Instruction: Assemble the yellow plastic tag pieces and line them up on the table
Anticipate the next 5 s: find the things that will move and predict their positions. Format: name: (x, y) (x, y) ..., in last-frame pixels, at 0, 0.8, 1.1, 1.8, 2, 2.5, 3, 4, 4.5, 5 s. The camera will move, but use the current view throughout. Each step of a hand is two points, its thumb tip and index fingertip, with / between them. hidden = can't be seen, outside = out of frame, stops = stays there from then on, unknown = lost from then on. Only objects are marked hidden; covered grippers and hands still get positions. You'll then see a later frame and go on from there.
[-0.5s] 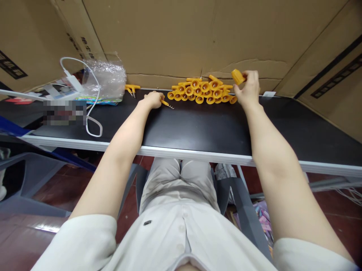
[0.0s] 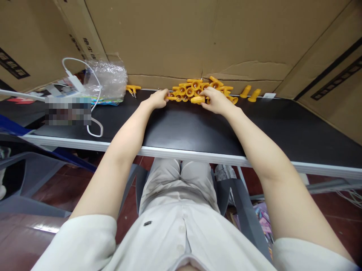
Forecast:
yellow T-handle with metal tip: (170, 98) (181, 98) (181, 98) (181, 97) (181, 97) (182, 98) (182, 96) stops
left hand: (165, 101)/(168, 97) (176, 102)/(179, 96) (176, 101)/(179, 97) (178, 102)/(181, 97) (178, 102)/(180, 98) (179, 102)/(181, 98) (179, 101)/(182, 94) stops
right hand: (197, 104)/(196, 98) (192, 101)/(198, 94) (193, 98)/(200, 97) (195, 87)/(202, 99) (192, 99)/(203, 97) (194, 90)/(204, 100) (197, 83)/(201, 97) (200, 79)/(200, 101) (193, 97)/(201, 93) (192, 96)/(201, 95)

